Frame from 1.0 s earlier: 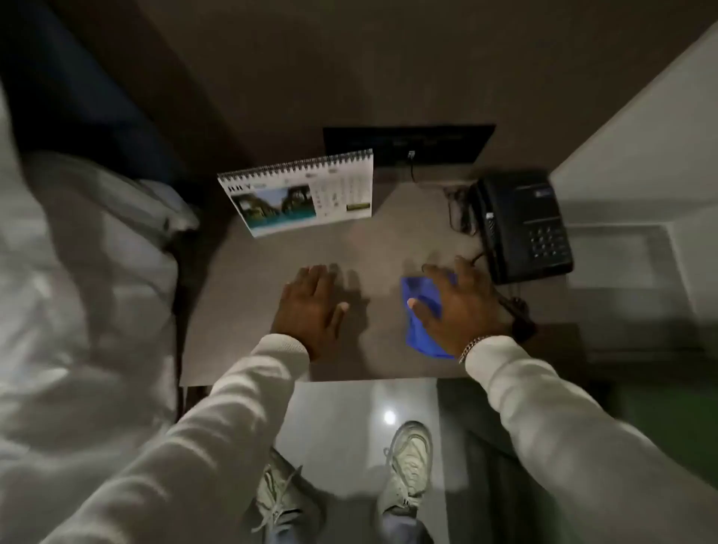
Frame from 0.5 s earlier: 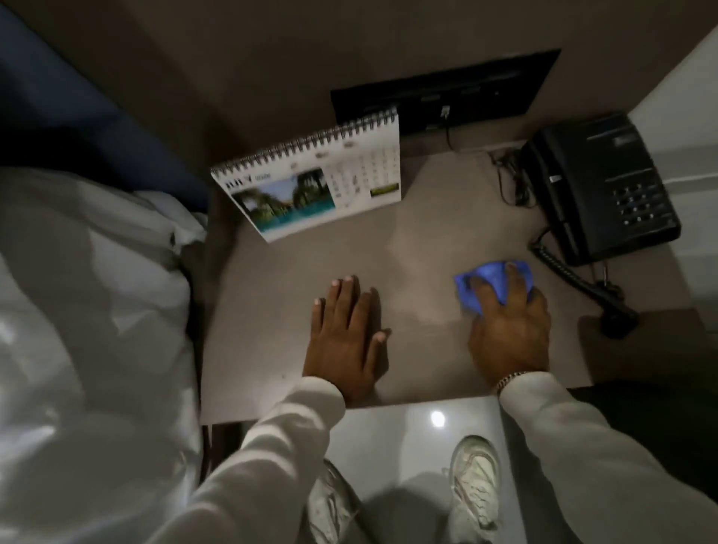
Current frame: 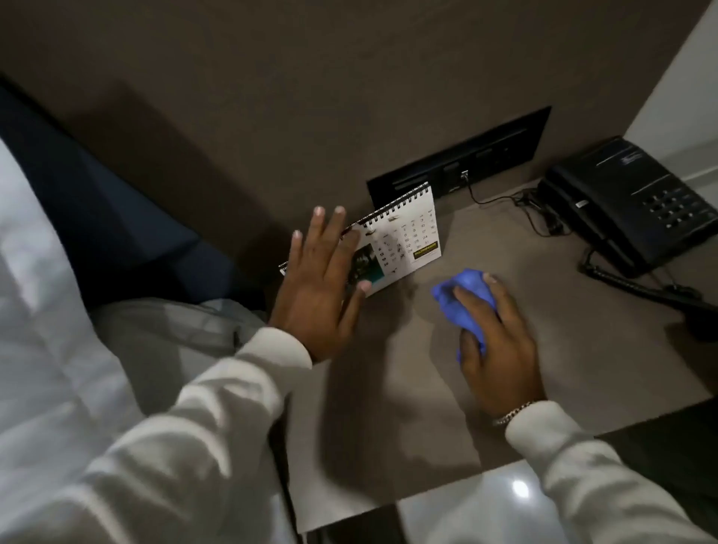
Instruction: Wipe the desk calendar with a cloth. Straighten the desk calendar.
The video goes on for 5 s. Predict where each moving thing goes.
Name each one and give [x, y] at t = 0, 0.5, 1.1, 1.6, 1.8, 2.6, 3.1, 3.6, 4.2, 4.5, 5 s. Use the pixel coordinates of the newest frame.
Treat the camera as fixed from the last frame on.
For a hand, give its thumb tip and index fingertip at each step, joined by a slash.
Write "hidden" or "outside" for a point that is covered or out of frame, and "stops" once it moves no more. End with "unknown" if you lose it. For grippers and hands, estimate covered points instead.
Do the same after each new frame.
blue cloth: [467, 303] [388, 286] [372, 271] [362, 275] [384, 255] [387, 270] [384, 277] [401, 267] [402, 331] [552, 305] [571, 345]
white spiral-bound desk calendar: [368, 249] [358, 263] [362, 261] [365, 259] [366, 259] [364, 260] [366, 261] [368, 258] [378, 258] [380, 252] [370, 255]
left hand: [366, 281]/[356, 230] [335, 294]/[351, 213] [338, 298]/[355, 215] [339, 298]/[355, 216] [339, 300]/[356, 216] [341, 299]/[359, 215] [340, 300]/[361, 217] [342, 297]/[361, 216] [350, 289]/[358, 213] [368, 281]/[357, 216] [261, 284]/[275, 291]
right hand: [471, 332]/[462, 287] [389, 297]/[387, 259] [359, 286]/[368, 248] [350, 289]/[359, 255] [374, 271]/[383, 232] [376, 280]/[390, 248] [372, 288]/[393, 257] [390, 276]/[413, 246] [396, 359]/[382, 322] [540, 343]/[532, 296] [460, 221]/[465, 190]

